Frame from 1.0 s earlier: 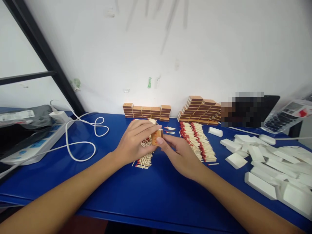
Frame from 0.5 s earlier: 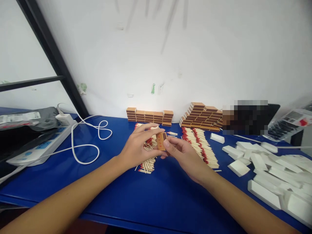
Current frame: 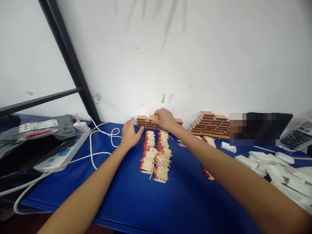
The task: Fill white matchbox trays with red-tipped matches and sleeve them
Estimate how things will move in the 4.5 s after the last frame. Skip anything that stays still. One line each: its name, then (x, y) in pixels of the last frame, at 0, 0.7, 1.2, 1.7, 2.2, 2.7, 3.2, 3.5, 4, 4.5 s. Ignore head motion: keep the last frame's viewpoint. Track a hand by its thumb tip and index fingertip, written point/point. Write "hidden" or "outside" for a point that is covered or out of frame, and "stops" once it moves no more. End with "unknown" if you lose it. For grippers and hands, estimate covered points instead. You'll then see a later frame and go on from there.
white matchbox tray: (229, 147) (229, 147) (226, 145) (176, 152) (171, 146) (171, 148) stops
left hand: (142, 127)/(134, 118) (145, 127)/(138, 118) (152, 129)/(153, 126) (179, 161)/(179, 147) (172, 154)/(171, 141) (173, 156)/(171, 142) (175, 157)/(171, 145) stops
right hand: (153, 122)/(155, 116) (171, 120)/(170, 119) (225, 145)/(231, 144) (181, 159)/(176, 148) (187, 145)/(188, 147) (188, 144)/(190, 147) (192, 141)/(190, 143) (195, 148)/(194, 151) (195, 148)/(188, 150) (186, 144)/(184, 145)

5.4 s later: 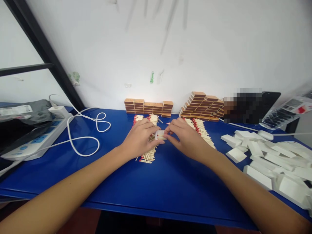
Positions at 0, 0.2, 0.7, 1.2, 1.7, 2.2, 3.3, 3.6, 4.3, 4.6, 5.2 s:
small bunch of red-tipped matches: hidden hidden (170, 124) (171, 125) (172, 129) (172, 132) (162, 133) hidden hidden hidden hidden
right hand: (166, 135)/(167, 138) (168, 131)/(170, 132) (175, 127)/(172, 126) (173, 126)/(170, 125) (174, 128)/(176, 130) (174, 130)/(177, 132) (164, 133)/(166, 135) (169, 128)/(170, 130) (173, 129)/(174, 130) (172, 128)/(174, 129) (175, 129)/(177, 131)

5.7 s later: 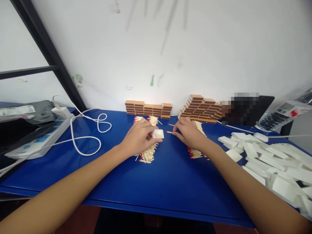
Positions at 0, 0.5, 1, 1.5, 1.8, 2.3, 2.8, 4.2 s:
white matchbox tray: (158, 134) (157, 134) (160, 134) (155, 130) (155, 130) (155, 130) (156, 131) (144, 117)
red-tipped match: (160, 122) (160, 122) (160, 122) (160, 123) (167, 122) (171, 126) (158, 129) hidden
left hand: (162, 142)/(159, 130) (162, 141)/(159, 131) (165, 140)/(161, 131) (160, 135)/(156, 126) (161, 136)/(156, 127) (160, 136)/(157, 127) (162, 137)/(159, 129) (148, 120)/(146, 116)
right hand: (173, 132)/(175, 132) (172, 129)/(173, 131) (169, 127)/(169, 130) (162, 123)/(163, 126) (172, 123)/(172, 126) (174, 125)/(176, 128) (163, 127)/(165, 130) (160, 122)/(161, 124)

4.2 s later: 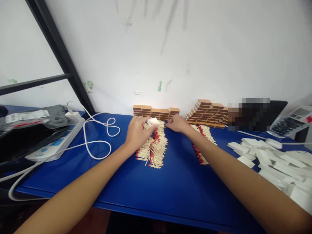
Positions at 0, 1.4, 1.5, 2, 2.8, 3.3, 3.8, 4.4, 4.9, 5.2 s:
white matchbox tray: (153, 122) (155, 122) (155, 123) (155, 122) (155, 123) (159, 127) (169, 139) (162, 130) stops
small bunch of red-tipped matches: hidden (152, 175) (152, 175) (152, 175) (149, 174) (162, 159) (170, 140) hidden hidden hidden
left hand: (157, 125)/(155, 120) (159, 125)/(156, 120) (159, 125)/(156, 120) (160, 126)/(157, 120) (160, 126)/(157, 120) (163, 132)/(161, 123) (174, 148)/(172, 135) (165, 135)/(163, 125) stops
right hand: (167, 126)/(169, 128) (155, 168)/(158, 170) (156, 165)/(158, 166) (161, 165)/(159, 166) (154, 175)/(157, 177) (163, 157)/(166, 160) (173, 139)/(175, 141) (160, 167)/(160, 169) (161, 167)/(161, 169) (161, 170)/(163, 173)

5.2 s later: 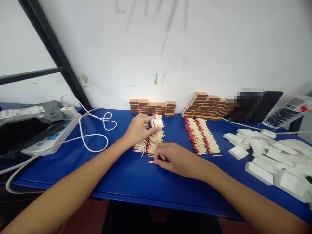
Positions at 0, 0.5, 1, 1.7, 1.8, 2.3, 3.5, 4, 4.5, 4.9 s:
white matchbox tray: (157, 124) (163, 130) (158, 123) (158, 125) (158, 125) (163, 130) (158, 124) (158, 125) (158, 125) (160, 127)
small bunch of red-tipped matches: (152, 162) (165, 128) hidden hidden hidden hidden hidden hidden hidden hidden
small bunch of red-tipped matches: hidden hidden hidden (152, 159) (157, 148) (164, 130) hidden hidden hidden hidden
small bunch of red-tipped matches: hidden hidden hidden hidden hidden hidden hidden hidden (156, 149) (165, 129)
left hand: (161, 129)/(158, 119) (168, 138)/(166, 127) (162, 128)/(160, 119) (162, 130)/(160, 120) (162, 130)/(160, 121) (167, 136)/(166, 126) (162, 130)/(160, 122) (162, 130)/(161, 122) (162, 129)/(160, 121) (165, 133)/(163, 124)
right hand: (156, 162)/(158, 164) (169, 130)/(169, 132) (160, 147)/(161, 149) (156, 156)/(158, 159) (159, 147)/(161, 149) (168, 130)/(168, 132) (159, 147)/(159, 146) (159, 146)/(159, 149) (160, 148)/(161, 151) (170, 130)/(171, 132)

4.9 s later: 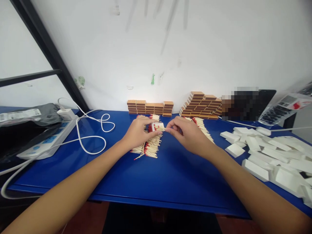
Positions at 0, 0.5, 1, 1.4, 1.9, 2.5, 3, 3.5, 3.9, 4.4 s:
white matchbox tray: (158, 127) (160, 128) (155, 123) (155, 124) (156, 126) (163, 133) (156, 125) (157, 125) (156, 127) (157, 129)
small bunch of red-tipped matches: hidden hidden (151, 156) (150, 157) (159, 142) (163, 130) hidden hidden hidden hidden
red-tipped match: hidden hidden hidden hidden (155, 160) (155, 160) (155, 160) (153, 161) (153, 160) (161, 142)
left hand: (162, 133)/(161, 124) (163, 133)/(162, 125) (158, 129)/(156, 119) (158, 129)/(156, 119) (159, 131)/(158, 122) (167, 141)/(166, 130) (160, 130)/(158, 123) (161, 131)/(159, 123) (161, 131)/(158, 123) (162, 134)/(160, 125)
right hand: (168, 129)/(169, 132) (167, 130)/(166, 132) (154, 157)/(156, 158) (156, 156)/(158, 158) (163, 144)/(165, 146) (167, 132)/(168, 133) (162, 149)/(163, 150) (158, 159)/(159, 160) (159, 158)/(162, 161) (164, 141)/(167, 145)

